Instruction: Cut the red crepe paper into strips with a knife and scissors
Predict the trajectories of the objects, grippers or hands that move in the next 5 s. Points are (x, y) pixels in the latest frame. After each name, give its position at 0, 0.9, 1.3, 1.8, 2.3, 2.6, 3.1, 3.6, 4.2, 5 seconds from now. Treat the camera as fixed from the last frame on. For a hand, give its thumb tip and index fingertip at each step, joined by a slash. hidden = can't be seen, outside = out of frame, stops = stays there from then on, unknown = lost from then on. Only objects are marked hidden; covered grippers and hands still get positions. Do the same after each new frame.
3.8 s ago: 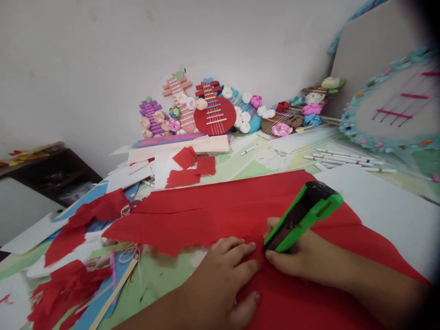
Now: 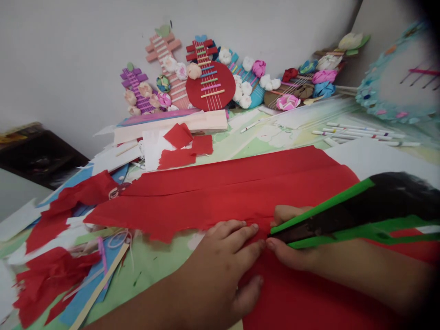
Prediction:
green and black utility knife: (351, 216) (351, 220) (349, 200) (351, 196) (347, 211) (343, 190) (340, 191) (339, 190) (352, 216) (348, 204)
right hand: (269, 239)/(286, 239) (268, 244)/(287, 242) (270, 236)/(289, 240) (270, 233)/(288, 237) (269, 242)/(290, 245) (271, 235)/(295, 240) (271, 240)/(294, 244) (272, 238)/(294, 241) (265, 243)/(287, 241) (269, 242)/(289, 243)

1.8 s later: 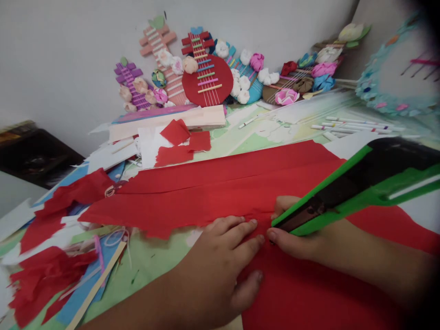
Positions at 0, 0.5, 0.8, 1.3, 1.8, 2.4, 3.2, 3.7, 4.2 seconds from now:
green and black utility knife: (351, 190) (347, 205) (343, 184) (339, 184) (339, 184) (351, 210) (347, 198) (353, 216) (354, 218)
right hand: (268, 228)/(286, 232) (267, 237)/(288, 240) (269, 231)/(293, 236) (270, 236)/(292, 239) (270, 234)/(292, 237) (263, 239)/(285, 236) (267, 237)/(287, 238) (265, 245)/(281, 241) (265, 242)/(283, 240)

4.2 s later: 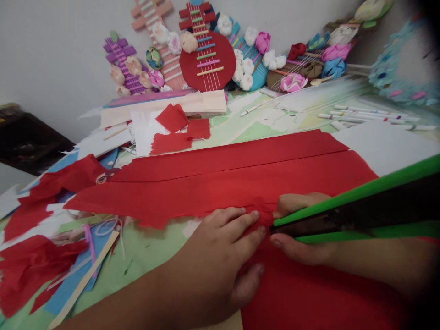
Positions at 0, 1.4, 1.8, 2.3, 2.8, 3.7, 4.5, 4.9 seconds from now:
green and black utility knife: (371, 210) (368, 222) (367, 211) (365, 185) (367, 202) (365, 177) (374, 207) (379, 226)
right hand: (267, 234)/(287, 232) (273, 237)/(291, 237) (270, 231)/(290, 232) (275, 236)/(304, 240) (274, 235)/(298, 237) (275, 231)/(300, 236) (277, 243)/(292, 242) (274, 247)/(292, 246)

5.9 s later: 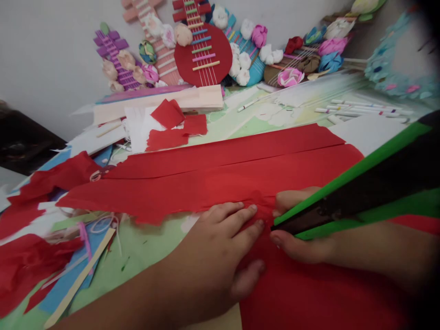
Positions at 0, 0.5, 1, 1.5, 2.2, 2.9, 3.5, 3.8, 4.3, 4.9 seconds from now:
green and black utility knife: (368, 189) (362, 147) (359, 173) (366, 186) (359, 172) (367, 191) (371, 203) (375, 186) (368, 183) (366, 188)
left hand: (262, 262)/(265, 225) (262, 275)/(264, 223) (275, 312)/(263, 222) stops
right hand: (272, 230)/(294, 235) (276, 219)/(302, 221) (272, 237)/(293, 234) (269, 232)/(288, 231) (274, 244)/(292, 241) (274, 241)/(293, 240) (274, 246)/(284, 244) (276, 238)/(294, 235) (273, 237)/(296, 237) (271, 237)/(296, 242)

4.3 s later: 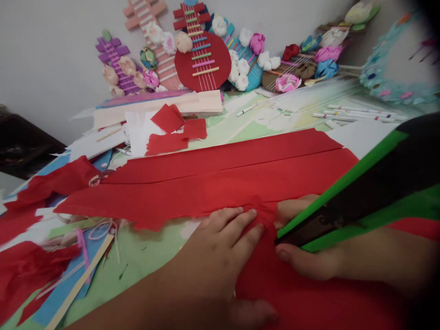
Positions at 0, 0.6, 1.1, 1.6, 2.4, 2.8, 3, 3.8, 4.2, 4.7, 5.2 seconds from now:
green and black utility knife: (366, 190) (364, 195) (361, 198) (364, 184) (366, 185) (369, 192) (363, 195) (368, 220) (356, 191) (347, 198) (371, 232)
right hand: (273, 244)/(296, 243) (272, 244)/(296, 249) (270, 248)/(289, 257) (279, 254)/(309, 252) (279, 250)/(305, 248) (280, 264)/(300, 258) (279, 264)/(306, 266) (278, 264)/(308, 268) (285, 269)/(317, 258) (283, 276)/(304, 262) (281, 272)/(311, 279)

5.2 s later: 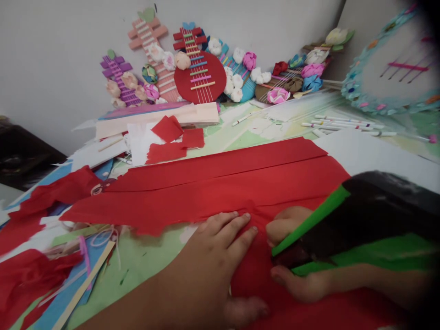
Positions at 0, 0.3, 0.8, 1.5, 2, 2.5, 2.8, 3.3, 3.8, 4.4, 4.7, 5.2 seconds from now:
green and black utility knife: (345, 229) (329, 192) (326, 196) (336, 202) (345, 222) (321, 195) (327, 201) (338, 208) (345, 233) (371, 205) (368, 218) (361, 219)
right hand: (271, 270)/(297, 274) (274, 271)/(296, 257) (275, 279)/(283, 263) (273, 274)/(296, 263) (273, 277)/(295, 273) (279, 278)/(291, 262) (280, 293)/(285, 272) (276, 282)/(299, 272) (276, 283)/(293, 278) (283, 274)/(309, 286) (283, 262)/(300, 276) (283, 269)/(299, 280)

